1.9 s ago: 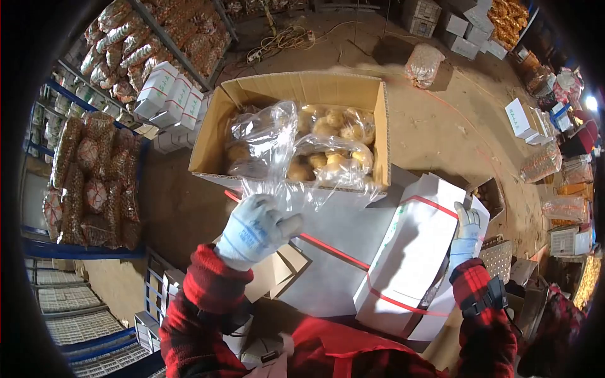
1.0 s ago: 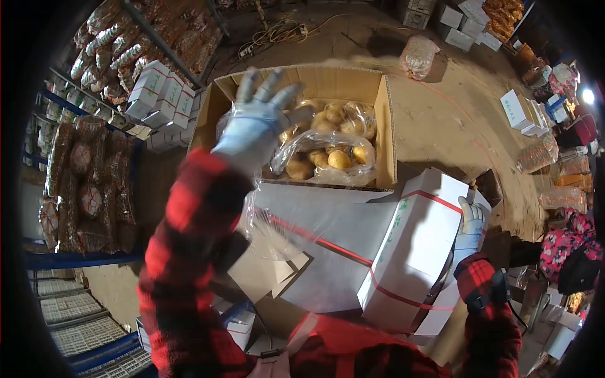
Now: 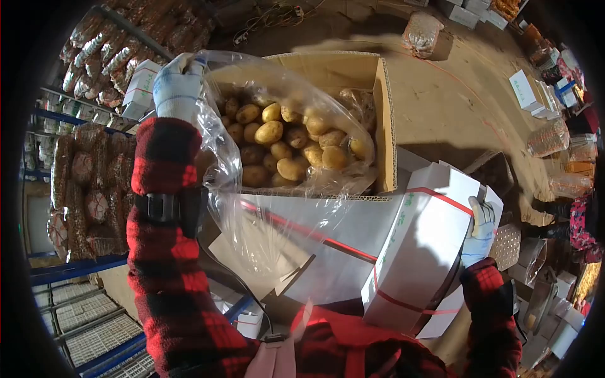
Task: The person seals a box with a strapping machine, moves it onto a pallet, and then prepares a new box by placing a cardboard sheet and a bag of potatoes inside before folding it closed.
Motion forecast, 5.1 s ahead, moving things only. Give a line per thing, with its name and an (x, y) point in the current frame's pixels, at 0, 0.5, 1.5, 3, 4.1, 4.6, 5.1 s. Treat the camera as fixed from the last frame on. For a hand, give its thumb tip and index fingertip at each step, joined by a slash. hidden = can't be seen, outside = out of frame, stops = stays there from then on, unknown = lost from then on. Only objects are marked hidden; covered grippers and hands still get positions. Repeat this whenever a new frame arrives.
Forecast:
white box with red straps: (430, 250) (430, 250) (435, 252) (427, 304) (258, 375) (219, 315) (180, 287)
clear plastic bag of potatoes: (279, 140) (279, 139) (260, 132) stops
left hand: (202, 61)/(199, 61) (193, 59)/(186, 59) (446, 278)/(456, 244) (393, 369)/(401, 366) outside (186, 367)/(185, 367) (137, 309)/(136, 306)
right hand: (472, 217)/(472, 199) (473, 218)/(473, 200) (477, 221)/(490, 205) (489, 286)/(484, 261) outside outside (182, 362)/(182, 359)

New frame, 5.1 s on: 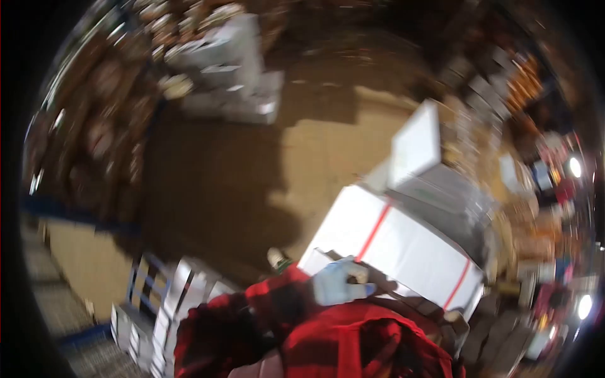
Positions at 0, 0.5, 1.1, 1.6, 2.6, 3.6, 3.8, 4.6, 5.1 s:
white box with red straps: (392, 255) (219, 208) (125, 201) (103, 266) (121, 304) (143, 312) (145, 314) hidden hidden
left hand: (370, 286)/(351, 287) (185, 245)/(182, 257) (107, 216)/(114, 228) (97, 273)/(101, 274) (112, 296)/(113, 294) (133, 307)/(134, 306) (136, 289)/(137, 288) (177, 254)/(181, 258) (264, 303)/(272, 304)
right hand: (445, 322)/(441, 321) (282, 198)/(277, 199) (126, 147)/(124, 150) (79, 231)/(80, 235) (101, 301)/(102, 301) (136, 319)/(138, 323) (124, 299)/(125, 303) (182, 304)/(187, 303) (291, 316)/(297, 313)

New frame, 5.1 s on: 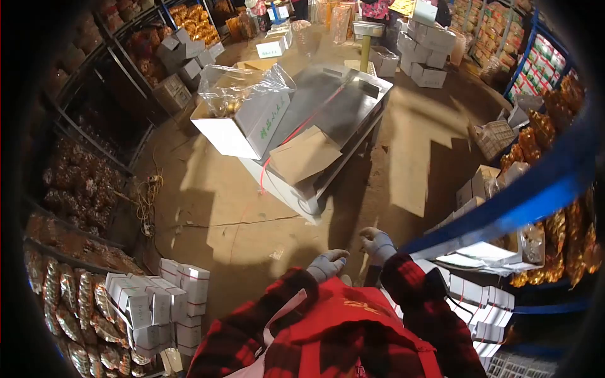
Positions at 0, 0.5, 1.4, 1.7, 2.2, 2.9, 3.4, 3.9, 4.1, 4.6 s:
white carton with brown interior: (244, 112) (244, 112) (241, 106) (253, 99) (321, 85) (340, 89) (351, 79) (356, 71) stops
clear plastic bag of potatoes: (241, 92) (241, 92) (241, 92) (251, 81) (312, 69) (335, 70) (349, 69) (353, 66) (356, 63) (360, 60)
left hand: (343, 260)/(346, 255) (320, 171)/(314, 159) (281, 113)/(279, 119) (261, 85)/(261, 89) (296, 85)/(292, 87) (310, 82)/(311, 87) (328, 71)/(329, 77) (367, 68)/(364, 72) (353, 51)/(351, 56) (341, 60)/(334, 61)
right hand: (360, 238)/(359, 234) (333, 157)/(334, 162) (263, 65)/(267, 64) (289, 62)/(291, 65) (369, 74)/(368, 80) (371, 61)/(375, 64) (386, 61)/(386, 63) (365, 67)/(353, 65) (381, 74)/(369, 76) (354, 50)/(353, 52)

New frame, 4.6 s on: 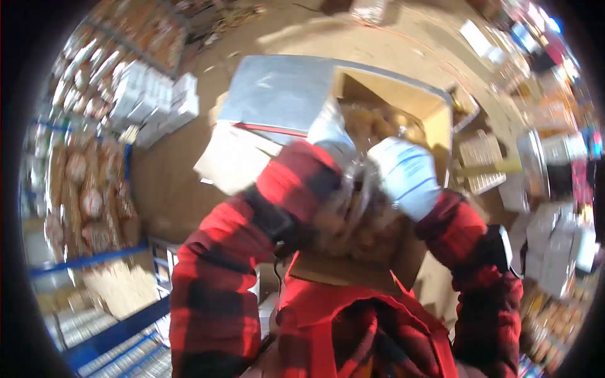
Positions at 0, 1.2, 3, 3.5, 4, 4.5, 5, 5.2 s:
white carton with brown interior: (373, 180) (355, 184) (384, 179) (384, 179) (384, 179) (391, 148) (374, 164) (369, 160)
brown cardboard sheet: (234, 161) (226, 159) (374, 162) stops
left hand: (354, 145)/(350, 130) (250, 162)/(248, 158) (381, 187)/(376, 168) (384, 112)/(384, 98) (401, 136)/(401, 120) (365, 98)/(354, 94) (348, 183)/(346, 157) (359, 198)/(363, 169)
right hand: (385, 167)/(384, 165) (403, 212)/(403, 199) (390, 149)/(381, 132) (401, 161)/(396, 151) (415, 135)/(420, 118) (404, 138)/(409, 118) (383, 178)/(391, 152) (376, 172)/(382, 147)

